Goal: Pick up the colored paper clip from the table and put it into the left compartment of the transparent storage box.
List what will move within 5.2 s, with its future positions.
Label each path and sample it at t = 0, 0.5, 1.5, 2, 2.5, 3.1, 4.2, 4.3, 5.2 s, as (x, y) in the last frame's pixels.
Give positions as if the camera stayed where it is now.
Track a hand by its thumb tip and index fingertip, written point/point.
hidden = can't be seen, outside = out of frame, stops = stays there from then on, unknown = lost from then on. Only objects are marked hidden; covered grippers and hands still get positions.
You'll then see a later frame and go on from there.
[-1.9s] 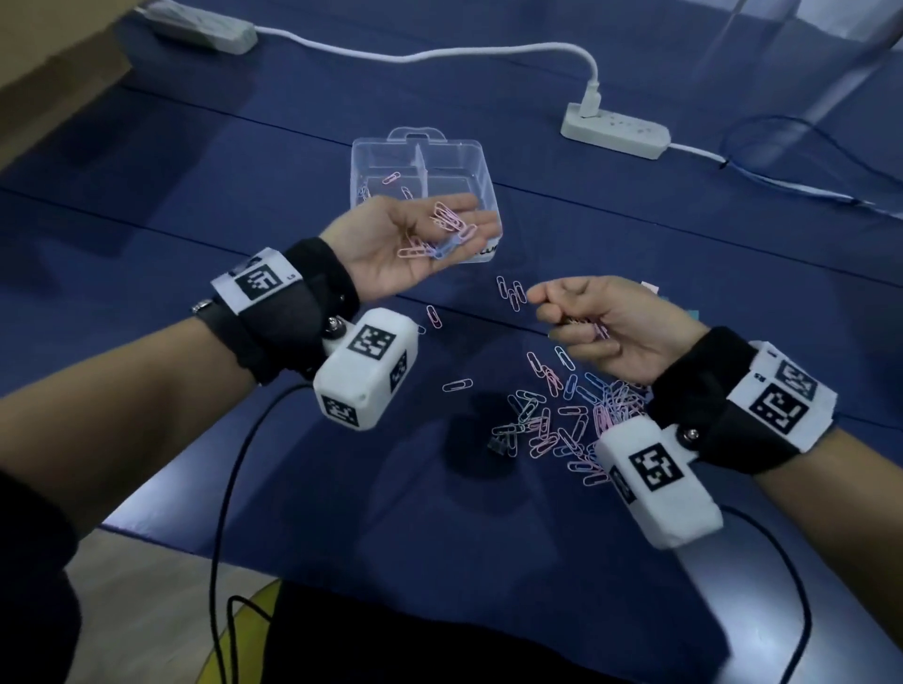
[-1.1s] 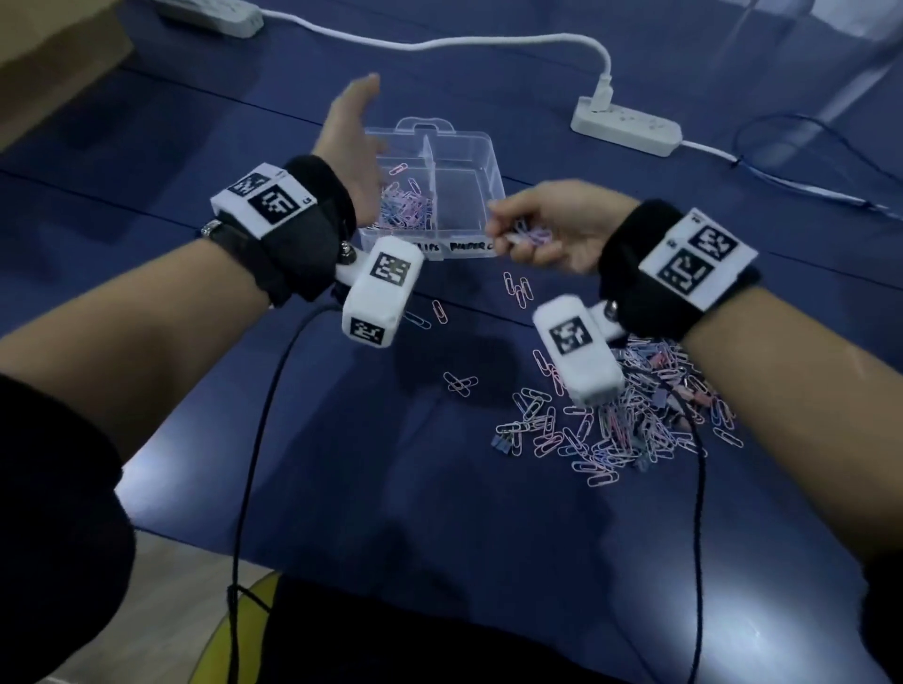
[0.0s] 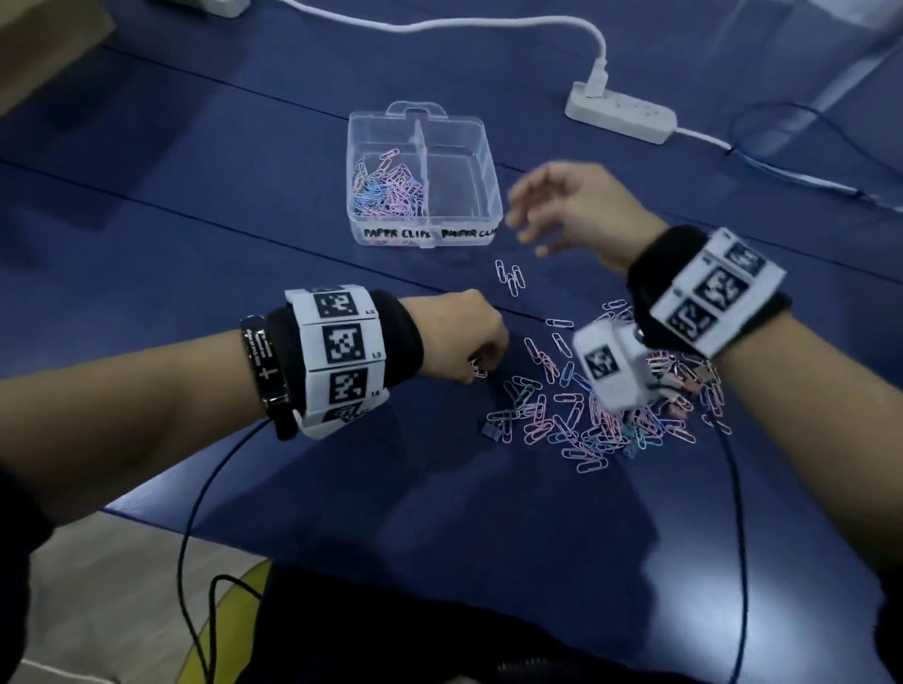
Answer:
bunch of colored paper clips: hidden hidden hidden hidden (534, 284) hidden (553, 324) (542, 340) (389, 168)
left hand: (478, 365)/(494, 358) (516, 400)/(522, 393) (533, 253)/(504, 265) (507, 279)/(498, 283) (548, 269)/(554, 275) (542, 453)/(575, 339) (566, 317)/(584, 343) (564, 320)/(599, 360) (391, 115)/(405, 124)
right hand: (530, 218)/(512, 204) (523, 323)/(522, 312) (670, 308)/(660, 314) (638, 377)/(627, 353) (568, 459)/(578, 380) (567, 414)/(588, 352) (613, 346)/(633, 359) (628, 341)/(641, 351) (557, 334)/(550, 365)

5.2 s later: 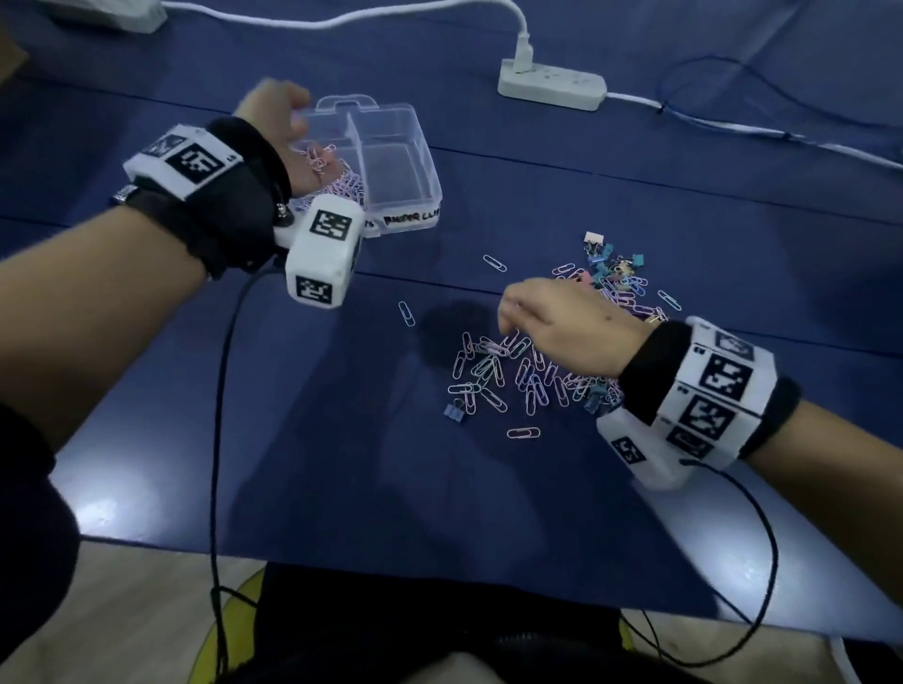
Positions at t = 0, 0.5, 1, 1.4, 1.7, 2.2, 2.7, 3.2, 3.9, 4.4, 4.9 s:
bunch of colored paper clips: hidden hidden hidden hidden hidden hidden hidden (649, 324) hidden hidden (622, 324)
bunch of colored paper clips: hidden hidden hidden hidden hidden hidden (503, 297) hidden hidden (521, 303) (498, 287)
left hand: (314, 108)/(329, 115) (404, 292)/(423, 274) (503, 396)/(521, 335) (528, 387)/(533, 260) (547, 387)/(574, 322) (533, 340)/(550, 352) (515, 282)/(532, 280) (574, 418)/(588, 347) (577, 356)/(554, 347) (537, 293)/(531, 298) (523, 268)/(517, 276)
right hand: (504, 302)/(503, 332) (548, 329)/(492, 327) (630, 305)/(579, 296) (632, 295)/(601, 312) (618, 318)/(585, 320) (570, 331)/(588, 326) (585, 324)/(595, 331) (656, 305)/(651, 312) (594, 370)/(619, 372) (566, 390)/(585, 394) (589, 305)/(613, 309)

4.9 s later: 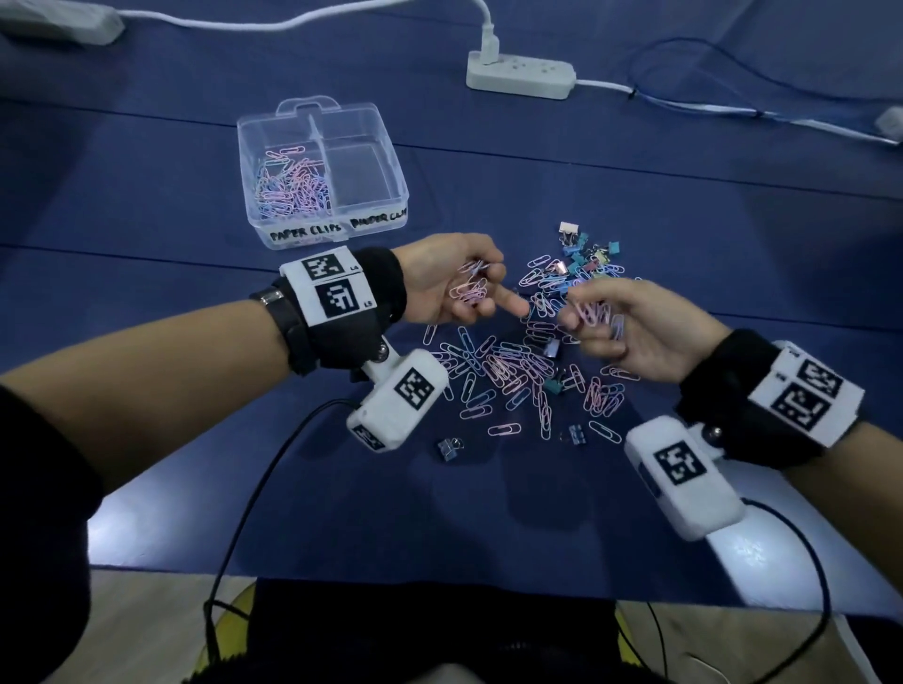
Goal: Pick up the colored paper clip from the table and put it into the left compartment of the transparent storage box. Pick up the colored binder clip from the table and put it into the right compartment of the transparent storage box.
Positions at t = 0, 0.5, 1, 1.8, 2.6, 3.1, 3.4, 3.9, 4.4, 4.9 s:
bunch of colored paper clips: (595, 315) (570, 300) hidden hidden hidden hidden hidden hidden hidden hidden
bunch of colored paper clips: hidden hidden hidden hidden hidden hidden hidden (461, 286) (434, 332) hidden
left hand: (495, 263)/(487, 271) (476, 234)/(518, 274) (393, 164)/(397, 176) (224, 80)/(226, 84) (526, 447)/(493, 327) (497, 331)/(494, 325) (501, 332)/(498, 323) (470, 287)/(473, 284) (483, 276)/(454, 284) (487, 317)/(465, 353)
right hand: (562, 297)/(585, 300) (556, 257)/(525, 273) (503, 267)/(534, 303) (297, 85)/(286, 131) (514, 432)/(498, 335) (536, 338)/(517, 332) (539, 335)/(527, 335) (535, 327)/(538, 318) (578, 291)/(576, 296) (515, 391)/(511, 365)

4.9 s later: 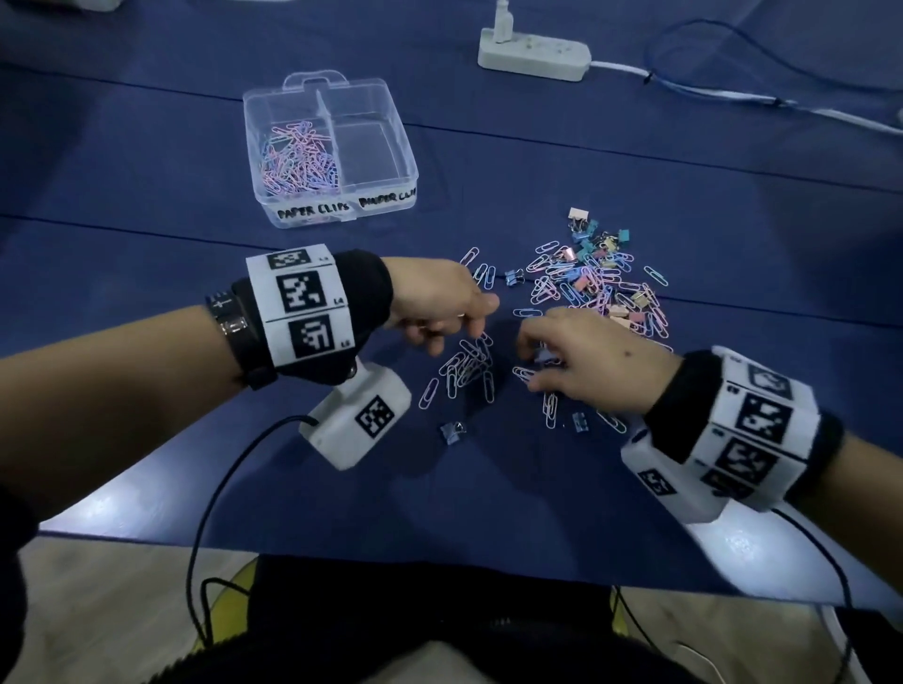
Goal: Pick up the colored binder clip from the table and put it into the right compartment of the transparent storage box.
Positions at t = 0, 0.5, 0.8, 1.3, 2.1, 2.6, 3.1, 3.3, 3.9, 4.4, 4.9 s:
bunch of colored paper clips: hidden hidden hidden (526, 306) hidden hidden (551, 325) hidden hidden hidden (606, 292)
left hand: (493, 301)/(470, 337) (410, 298)/(426, 311) (442, 391)/(426, 358) (463, 349)/(443, 351) (435, 302)/(430, 289) (435, 299)/(417, 257) (396, 317)/(394, 307) (414, 336)/(416, 307) (451, 320)/(443, 317) (420, 224)/(391, 241) (304, 150)/(314, 130)
right hand: (519, 376)/(516, 351) (447, 393)/(467, 316) (471, 359)/(477, 348) (524, 312)/(509, 311) (504, 387)/(482, 342) (494, 358)/(511, 354) (540, 289)/(544, 307) (493, 332)/(504, 352) (496, 369)/(500, 377) (504, 358)/(515, 363) (574, 263)/(571, 286)

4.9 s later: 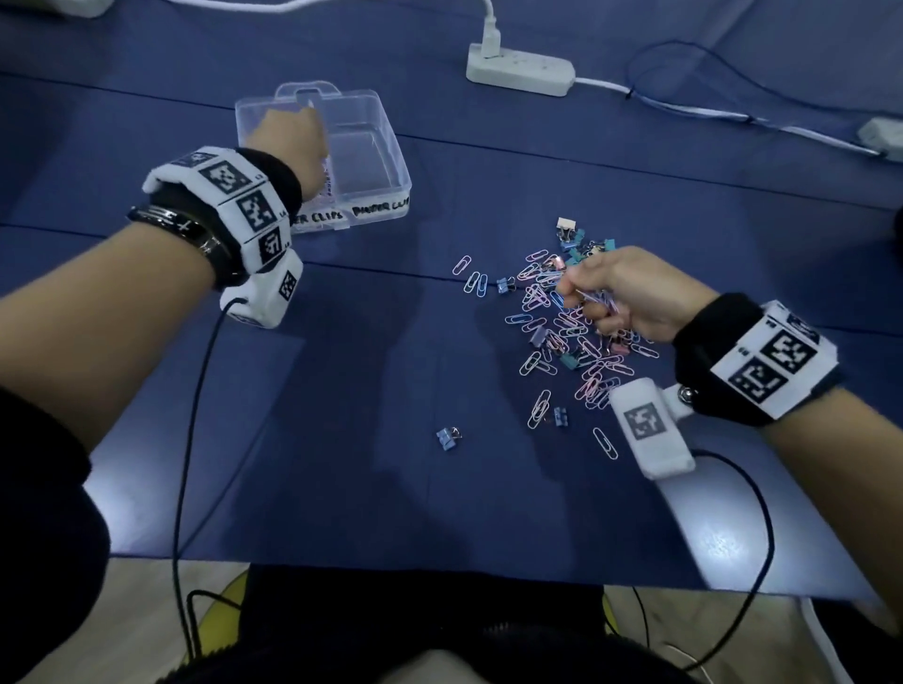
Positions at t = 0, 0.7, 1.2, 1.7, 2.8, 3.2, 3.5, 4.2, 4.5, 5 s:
bunch of colored paper clips: (595, 299) hidden hidden (618, 285) (365, 145) hidden hidden hidden hidden hidden
bunch of colored paper clips: hidden hidden (498, 253) hidden (332, 270) (323, 285) (282, 170) hidden hidden hidden
left hand: (299, 160)/(307, 140) (482, 280)/(482, 270) (511, 237)/(520, 249) (553, 308)/(525, 247) (348, 253)/(356, 257) (336, 253)/(349, 252) (275, 132)/(280, 129) (414, 237)/(424, 231) (434, 298)/(451, 294) (498, 308)/(509, 314)
right hand: (564, 271)/(562, 293) (554, 321)/(569, 313) (582, 317)/(563, 319) (601, 276)/(600, 271) (355, 143)/(336, 140) (295, 81)/(265, 110) (426, 138)/(399, 131) (590, 449)/(583, 426) (602, 417)/(578, 412) (604, 386)/(597, 369)

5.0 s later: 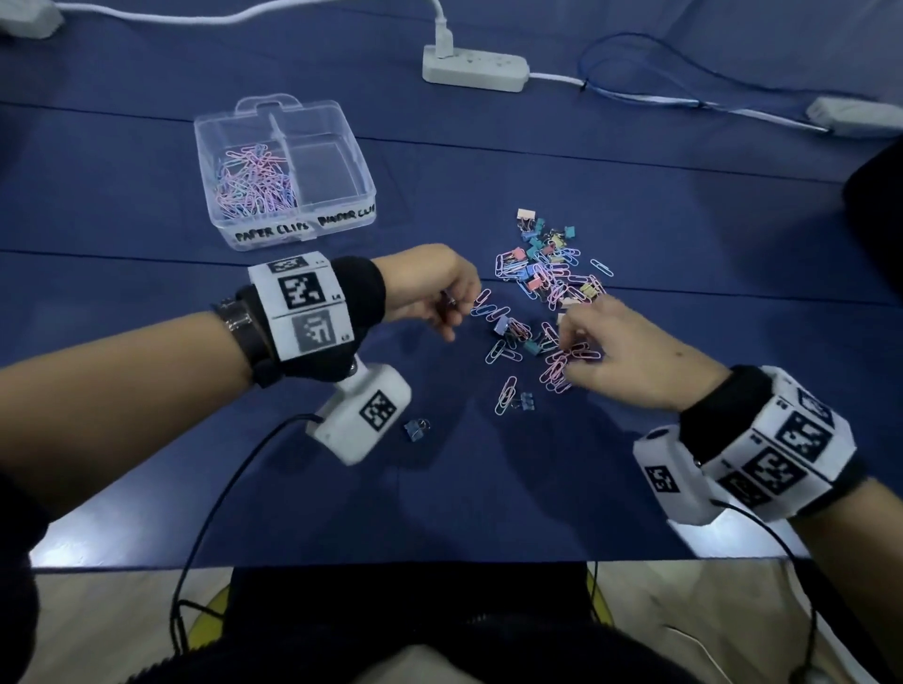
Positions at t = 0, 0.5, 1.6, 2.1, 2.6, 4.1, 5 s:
left hand: (457, 298)/(465, 303) (509, 330)/(513, 308) (450, 281)/(460, 266) (521, 324)/(485, 315) (508, 317)/(515, 310) (500, 324)/(487, 334) (516, 408)/(518, 379)
right hand: (566, 368)/(559, 353) (562, 382)/(573, 364) (582, 295)/(557, 310) (554, 308)/(591, 340) (557, 336)/(537, 313) (562, 317)/(552, 338) (532, 392)/(527, 353)

